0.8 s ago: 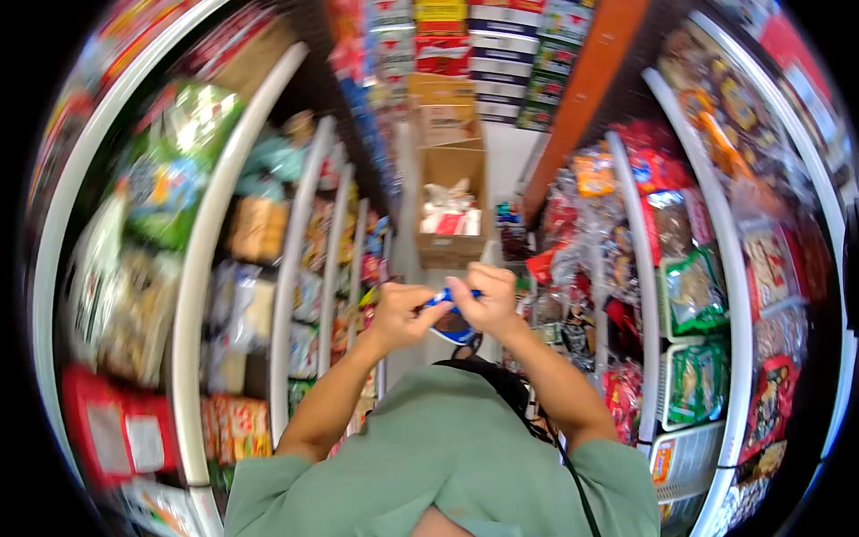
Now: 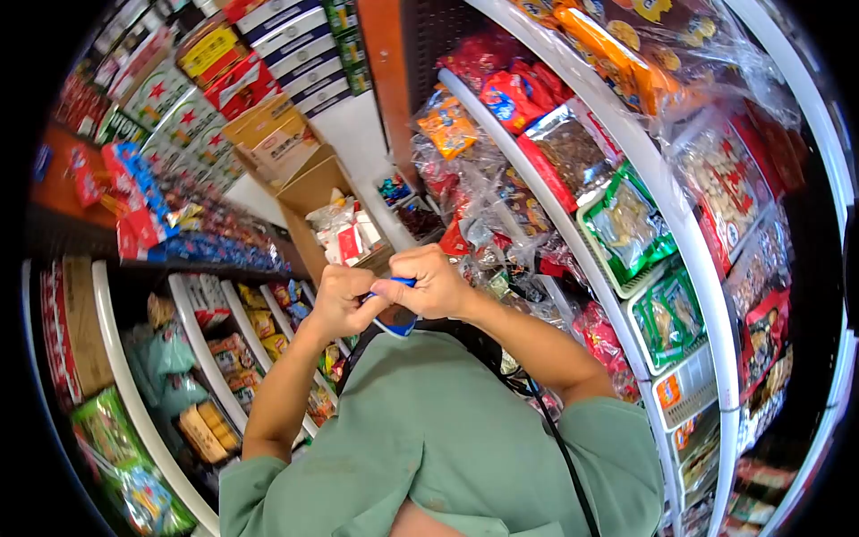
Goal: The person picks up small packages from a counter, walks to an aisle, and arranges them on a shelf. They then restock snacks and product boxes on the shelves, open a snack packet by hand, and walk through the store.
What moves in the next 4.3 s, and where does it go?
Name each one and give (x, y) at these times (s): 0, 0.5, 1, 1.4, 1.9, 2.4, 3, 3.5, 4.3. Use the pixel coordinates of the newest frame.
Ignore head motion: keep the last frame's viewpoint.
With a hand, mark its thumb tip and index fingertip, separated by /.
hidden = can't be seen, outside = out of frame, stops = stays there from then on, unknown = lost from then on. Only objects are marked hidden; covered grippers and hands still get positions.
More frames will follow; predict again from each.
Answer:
blue cookie package: (395, 309) (369, 219) (388, 227) (426, 207) (419, 214) (436, 211) (401, 242) (348, 250) (315, 199)
left hand: (386, 294)/(379, 297) (340, 178)/(336, 172) (380, 178)/(368, 197) (395, 159)/(397, 183) (413, 161)/(424, 181) (408, 201)/(387, 208) (351, 226)/(342, 235) (299, 254)/(299, 259) (320, 242)/(321, 254)
right hand: (376, 293)/(412, 290) (369, 191)/(384, 190) (385, 193)/(398, 222) (493, 203)/(478, 225) (404, 215)/(425, 254) (486, 184)/(489, 215) (406, 242)/(413, 237) (362, 251)/(365, 255) (439, 270)/(452, 264)

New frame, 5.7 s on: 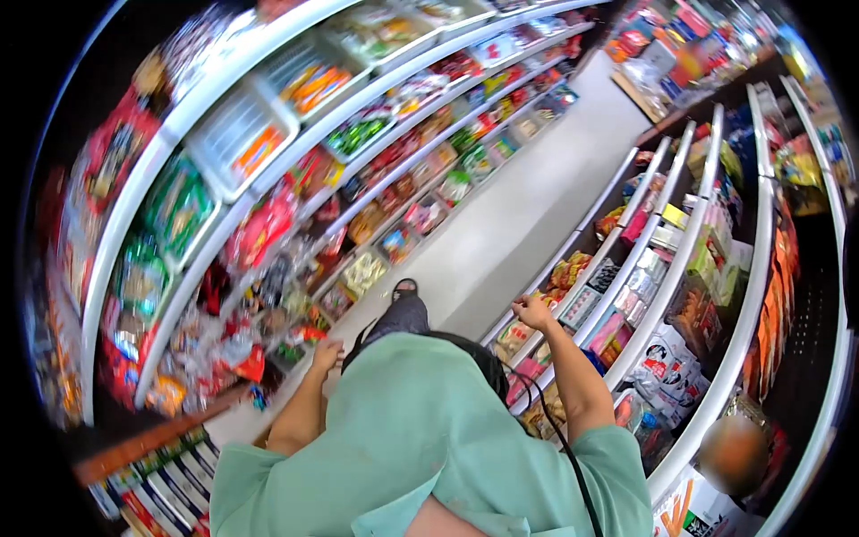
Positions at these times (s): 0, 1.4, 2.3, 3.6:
left hand: (342, 341)/(342, 344) (561, 102)/(554, 108) (643, 55)/(638, 58) outside
right hand: (512, 305)/(516, 304) (642, 123)/(641, 128) (656, 72)/(655, 75) outside

